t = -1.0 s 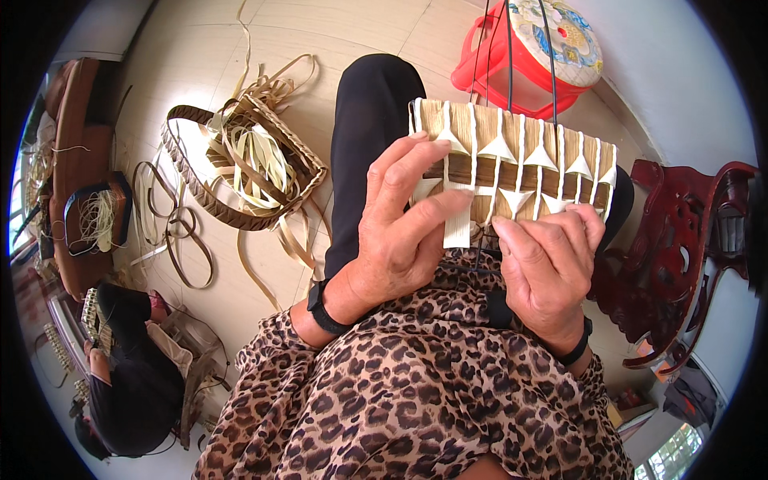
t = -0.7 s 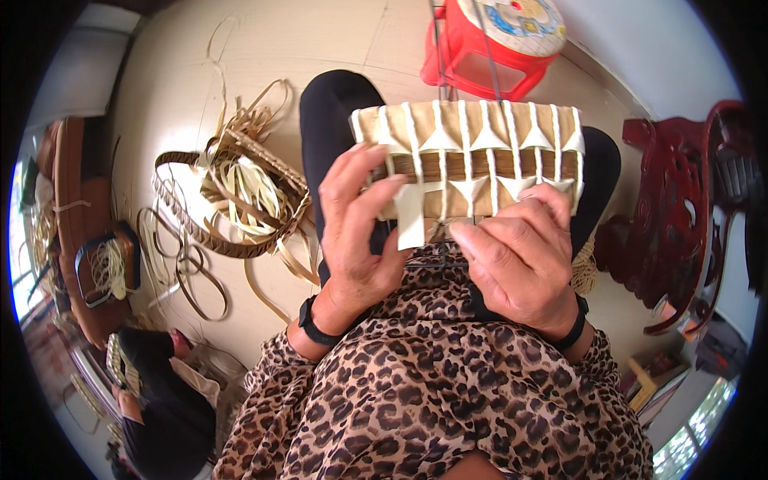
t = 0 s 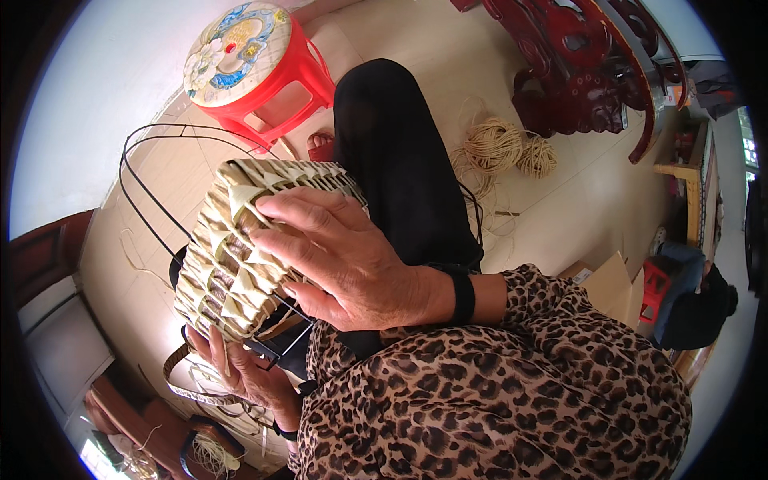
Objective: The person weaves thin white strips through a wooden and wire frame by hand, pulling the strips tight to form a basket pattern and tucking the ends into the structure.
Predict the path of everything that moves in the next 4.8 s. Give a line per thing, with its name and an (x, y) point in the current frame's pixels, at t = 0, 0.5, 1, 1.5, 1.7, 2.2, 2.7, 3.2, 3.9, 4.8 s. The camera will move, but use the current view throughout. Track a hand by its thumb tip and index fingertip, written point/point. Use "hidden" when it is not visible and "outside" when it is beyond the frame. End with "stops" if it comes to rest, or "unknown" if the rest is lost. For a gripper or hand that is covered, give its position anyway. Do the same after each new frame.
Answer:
woven basket on wire frame: (258, 246) (265, 258) (300, 241) (306, 238) (307, 239) (308, 239) (307, 237) (305, 232) (302, 241) (295, 250)
left hand: (248, 333)/(215, 317) (265, 319)/(263, 311) (309, 287)/(289, 286) (313, 289)/(292, 289) (311, 290)/(265, 288) (311, 294)/(255, 287) (308, 290)/(255, 284) (307, 291)/(258, 280) (305, 295)/(259, 286) (307, 310)/(231, 301)
right hand: (300, 266)/(266, 223) (353, 233)/(319, 191) (393, 203)/(366, 152) (406, 197)/(383, 139) (411, 195)/(393, 125) (417, 191)/(401, 117) (414, 191)/(399, 112) (414, 187)/(400, 108) (408, 197)/(393, 119) (407, 206)/(393, 123)

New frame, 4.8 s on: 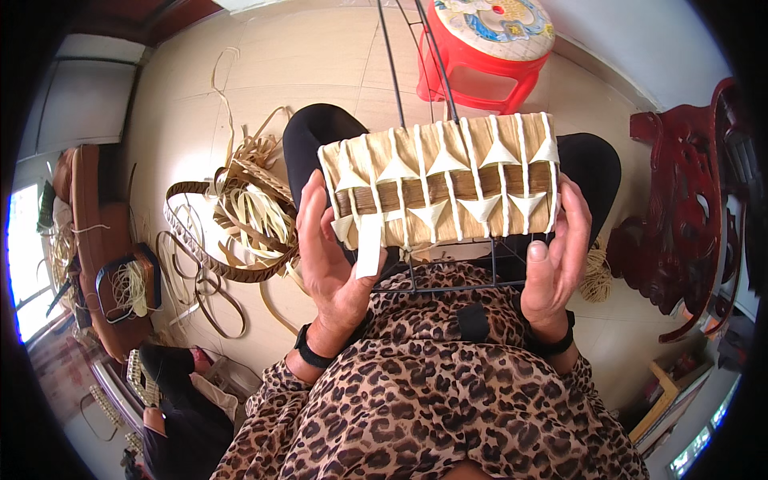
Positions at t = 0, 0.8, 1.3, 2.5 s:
woven basket on wire frame: (439, 186) (493, 185) (511, 157) (464, 179)
left hand: (394, 239)/(326, 172) (531, 267)/(557, 183) (556, 241)/(583, 136) (363, 175)/(340, 135)
right hand: (542, 233)/(573, 174) (588, 216)/(584, 199) (603, 217)/(604, 199) (575, 203)/(572, 189)

